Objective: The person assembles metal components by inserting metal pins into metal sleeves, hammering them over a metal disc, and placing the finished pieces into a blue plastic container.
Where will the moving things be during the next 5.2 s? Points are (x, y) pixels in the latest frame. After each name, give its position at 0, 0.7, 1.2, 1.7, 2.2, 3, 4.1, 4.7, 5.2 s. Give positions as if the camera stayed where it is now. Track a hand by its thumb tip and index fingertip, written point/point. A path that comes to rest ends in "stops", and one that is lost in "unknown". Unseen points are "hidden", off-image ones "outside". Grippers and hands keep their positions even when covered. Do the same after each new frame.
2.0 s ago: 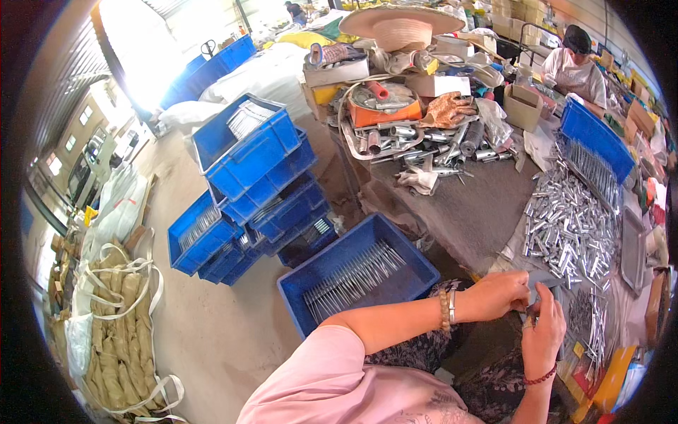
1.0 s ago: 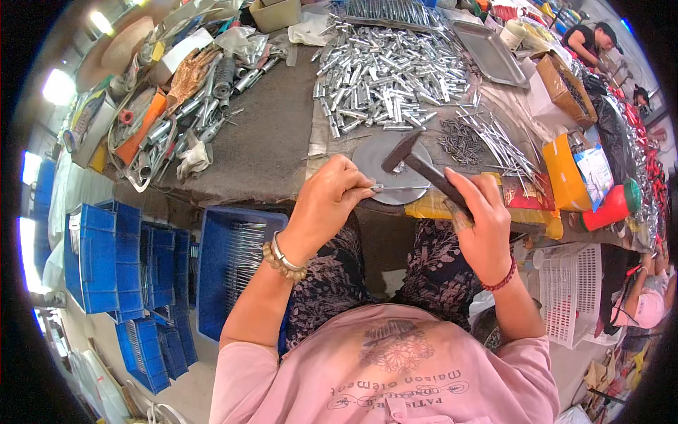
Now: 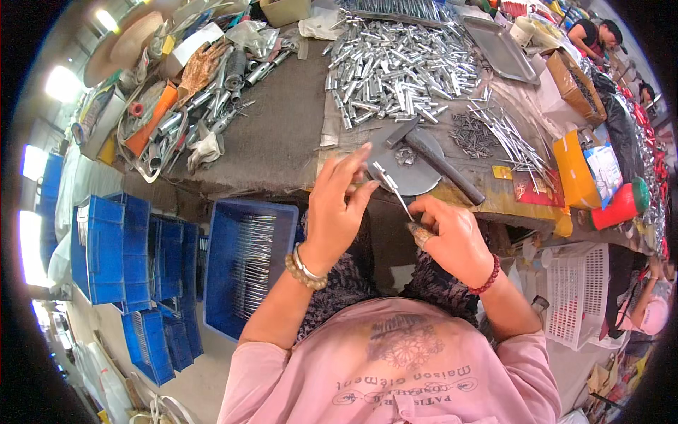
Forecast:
metal sleeve with attached rod: (393, 188) (338, 210) (258, 298) hidden hidden hidden hidden hidden hidden
silver metal sleeve: hidden hidden hidden hidden hidden (336, 126) (383, 174) (383, 172) (378, 177)
left hand: (374, 184)/(372, 153) (337, 209)/(318, 185) (251, 293)/(245, 294) (251, 278)/(251, 280) (213, 214)/(218, 213) (333, 135)/(331, 126) (375, 179)/(376, 168) (375, 176)/(377, 166) (374, 182)/(377, 172)
right hand: (417, 232)/(416, 211) (411, 230)/(402, 196) (436, 189)/(429, 165) (443, 190)/(433, 165) (417, 211)/(407, 186) (515, 183)/(516, 171) (434, 189)/(430, 186) (433, 185)/(430, 183) (457, 177)/(450, 161)

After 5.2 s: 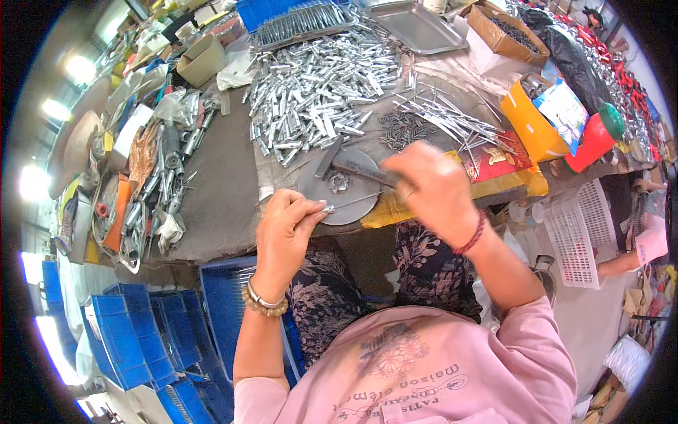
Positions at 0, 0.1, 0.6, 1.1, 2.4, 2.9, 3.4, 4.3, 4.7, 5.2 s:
silver metal sleeve: (323, 210) (325, 208) (326, 208) (332, 206) (331, 206) hidden hidden (316, 214) (244, 317) hidden
thin metal rod: (356, 200) (358, 200) (359, 200) hidden (364, 201) (362, 191) (371, 188) (346, 251) (261, 314) hidden
left hand: (322, 215)/(321, 206) (324, 214)/(322, 204) (323, 215)/(322, 206) (328, 211)/(327, 203) (326, 212)/(326, 201) (347, 196)/(339, 199) (362, 191)/(351, 169) (319, 233)/(300, 214) (251, 318)/(242, 319) (262, 330)/(258, 331)
right hand: (401, 183)/(387, 171) (434, 160)/(426, 144) (431, 158)/(424, 146) (357, 206)/(349, 194) (412, 205)/(378, 177) (420, 166)/(390, 152) (402, 204)/(395, 187) (373, 258)/(354, 239) (396, 190)/(375, 169) (401, 188)/(380, 167)

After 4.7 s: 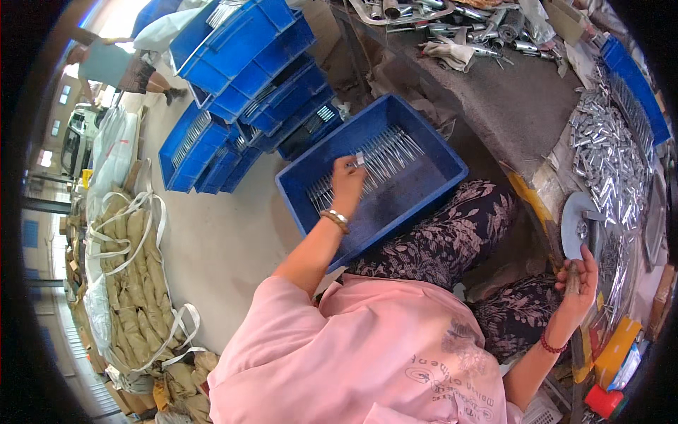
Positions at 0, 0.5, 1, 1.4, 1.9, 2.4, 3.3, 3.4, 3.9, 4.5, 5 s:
silver metal sleeve: hidden hidden hidden (578, 168) (568, 152) (557, 223) (557, 226) (556, 225) (554, 224) (544, 207) (541, 200)
thin metal rod: hidden hidden hidden hidden (605, 309) (588, 283) (566, 244) (567, 244) (561, 237) (553, 229) hidden
left hand: (362, 169)/(352, 159) (338, 179)/(331, 175) (364, 110)/(367, 117) (572, 171)/(579, 162) (566, 169)/(574, 146) (552, 226)/(558, 220) (552, 223)/(559, 218) (550, 223)/(557, 217) (548, 223)/(555, 218) (537, 201)/(545, 200) (535, 193)/(539, 192)
right hand: (573, 271)/(583, 246) (574, 274)/(584, 249) (556, 270)/(563, 252) (549, 274)/(562, 255) (589, 321)/(605, 312) (581, 301)/(591, 291) (567, 269)/(570, 256) (567, 268)/(571, 255) (560, 262)/(566, 251) (585, 246)/(587, 244) (572, 226)/(578, 221)

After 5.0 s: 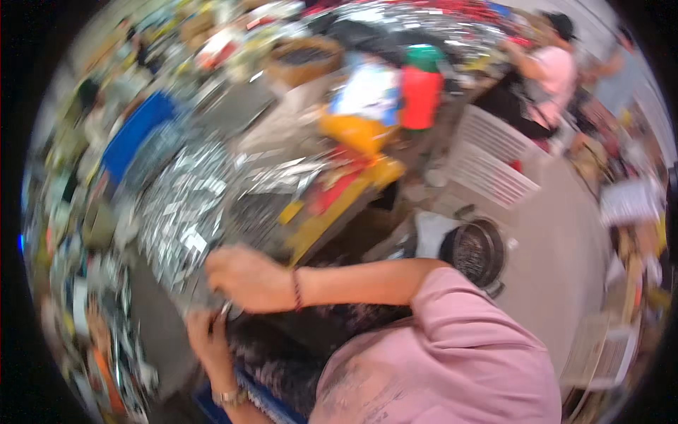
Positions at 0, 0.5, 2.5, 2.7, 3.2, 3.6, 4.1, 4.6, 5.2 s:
silver metal sleeve: (225, 310) (237, 298) (236, 300) (235, 291) (238, 306) (239, 404) hidden hidden hidden
thin metal rod: hidden hidden (257, 296) (263, 300) (267, 320) (253, 397) hidden hidden hidden
left hand: (221, 317)/(218, 315) (236, 303)/(231, 299) (235, 302)/(223, 291) (230, 309)/(210, 295) (246, 316)/(226, 307) (249, 402)/(242, 405) (286, 420)/outside (225, 422)/(229, 423) (194, 273)/(175, 267)
right hand: (228, 290)/(220, 288) (247, 280)/(235, 282) (278, 294)/(266, 287) (281, 309)/(272, 300) (291, 327)/(272, 318) (274, 265)/(249, 257) (275, 260)/(252, 255) (271, 285)/(255, 279) (261, 299)/(244, 292)

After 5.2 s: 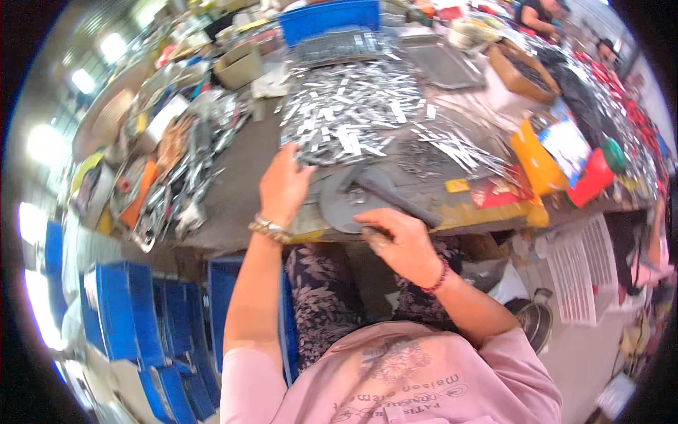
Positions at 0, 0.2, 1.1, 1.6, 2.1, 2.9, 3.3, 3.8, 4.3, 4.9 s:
silver metal sleeve: hidden (290, 167) (340, 212) (348, 215) (347, 218) (346, 221) (343, 221) hidden hidden hidden
thin metal rod: hidden hidden hidden (412, 195) (371, 214) (365, 219) (376, 215) (378, 216) hidden hidden
left hand: (312, 169)/(296, 151) (293, 177)/(286, 159) (345, 220)/(339, 194) (347, 219)/(342, 212) (344, 224)/(340, 216) (342, 227)/(341, 219) (341, 226)/(339, 220) (356, 223)/(350, 222) stops
right hand: (369, 236)/(360, 219) (382, 241)/(373, 226) (466, 181)/(462, 175) (421, 207)/(414, 192) (394, 218)/(388, 214) (384, 220)/(380, 216) (430, 192)/(424, 182) (447, 181)/(440, 172) (389, 199)/(365, 184) (387, 212)/(361, 190)

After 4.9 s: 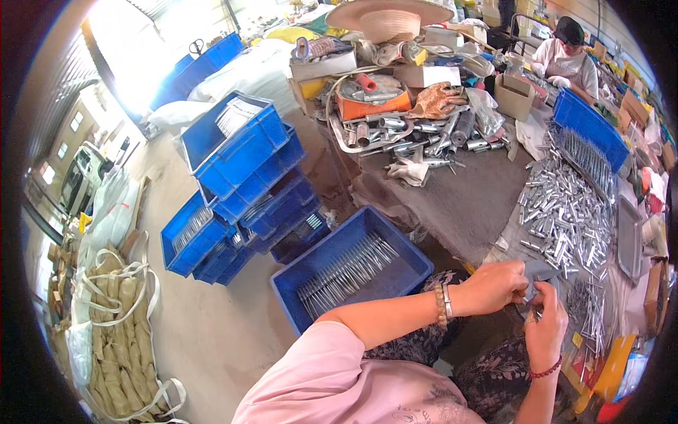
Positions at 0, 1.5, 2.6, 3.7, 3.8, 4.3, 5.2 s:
hammer with dark handle: (533, 289) (547, 306) (556, 302) (560, 308) stops
silver metal sleeve: hidden hidden (513, 294) (503, 291) (496, 289) (486, 290) (392, 256)
thin metal rod: hidden hidden (532, 310) (493, 323) (486, 322) (482, 326) (400, 292)
left hand: (516, 299)/(514, 293) (520, 302)/(517, 297) (506, 295)/(511, 289) (500, 305)/(500, 273) (493, 302)/(494, 272) (482, 299)/(483, 274) (393, 267)/(387, 245)
right hand: (534, 313)/(540, 286) (548, 323)/(555, 289) (555, 327)/(563, 302) (478, 347)/(488, 333) (473, 346)/(483, 332) (475, 350)/(487, 327) (472, 348)/(481, 326)

